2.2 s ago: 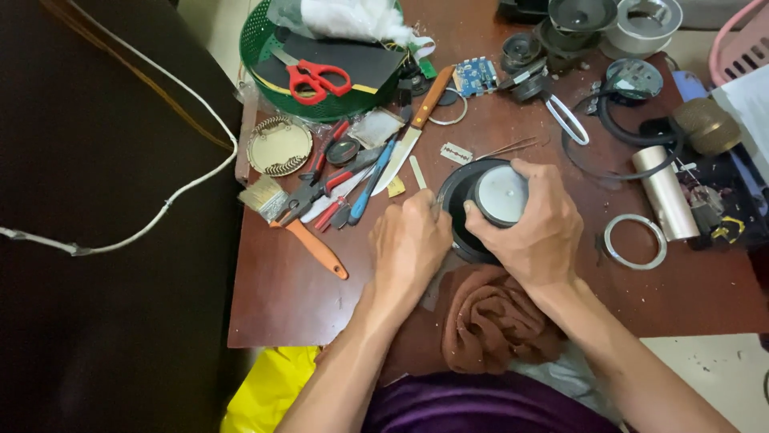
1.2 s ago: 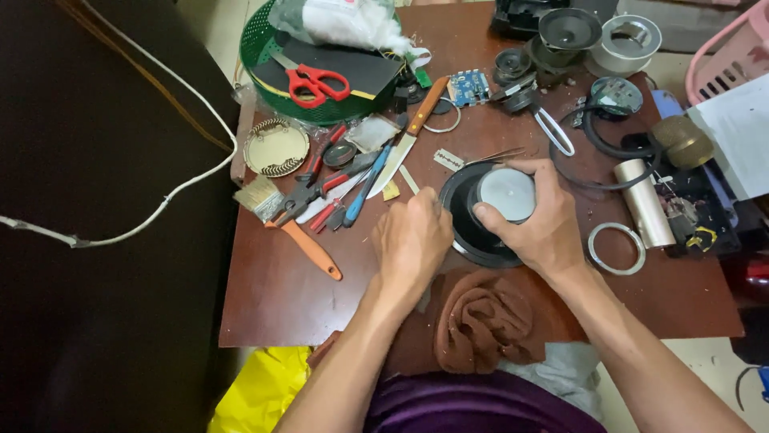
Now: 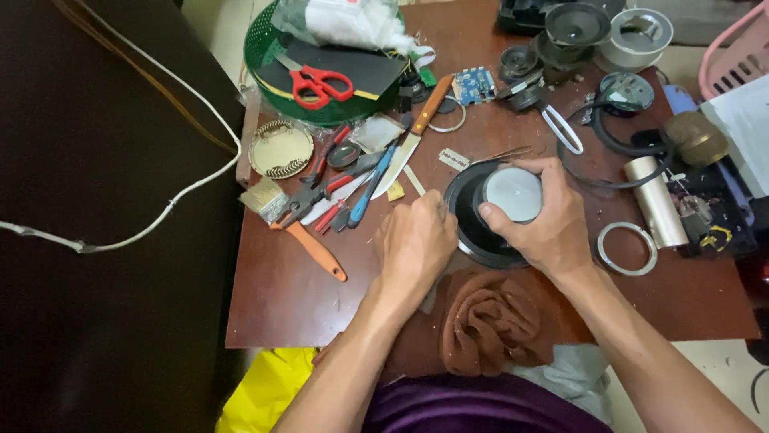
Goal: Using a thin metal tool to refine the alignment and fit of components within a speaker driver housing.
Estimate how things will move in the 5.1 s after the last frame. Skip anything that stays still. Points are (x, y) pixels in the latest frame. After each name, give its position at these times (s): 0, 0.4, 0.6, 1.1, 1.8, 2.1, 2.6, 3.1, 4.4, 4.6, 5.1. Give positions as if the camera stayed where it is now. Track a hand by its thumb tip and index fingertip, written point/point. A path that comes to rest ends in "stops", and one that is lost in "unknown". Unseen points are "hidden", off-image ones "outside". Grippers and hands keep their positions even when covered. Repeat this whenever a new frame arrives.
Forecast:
left hand: (442, 218)/(436, 230) (444, 214)/(437, 226) (447, 217)/(440, 227) (448, 207)/(441, 217) (447, 217)/(442, 227) (446, 218)/(441, 226) (449, 204)/(447, 209) (444, 215)/(439, 227) (449, 203)/(447, 211) (445, 212)/(442, 220) (445, 213)/(442, 220)

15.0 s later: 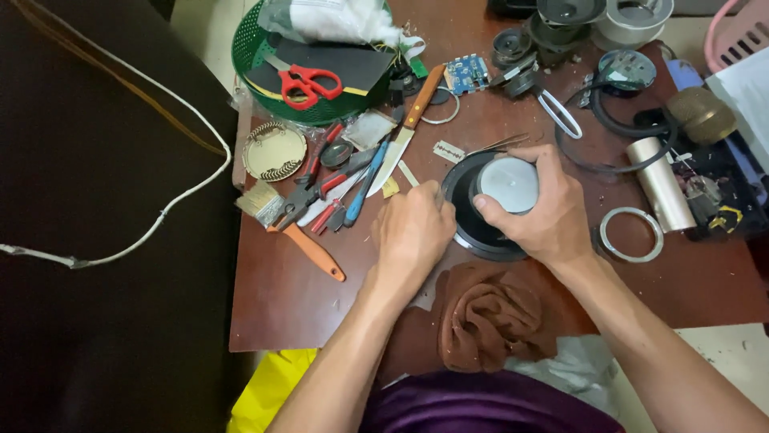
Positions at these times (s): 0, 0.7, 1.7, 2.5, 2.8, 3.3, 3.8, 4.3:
left hand: (441, 207)/(436, 220) (442, 201)/(440, 211) (443, 207)/(438, 217) (443, 204)/(439, 217) (441, 200)/(437, 213) (441, 204)/(438, 218) (442, 200)/(438, 212) (444, 197)/(440, 204)

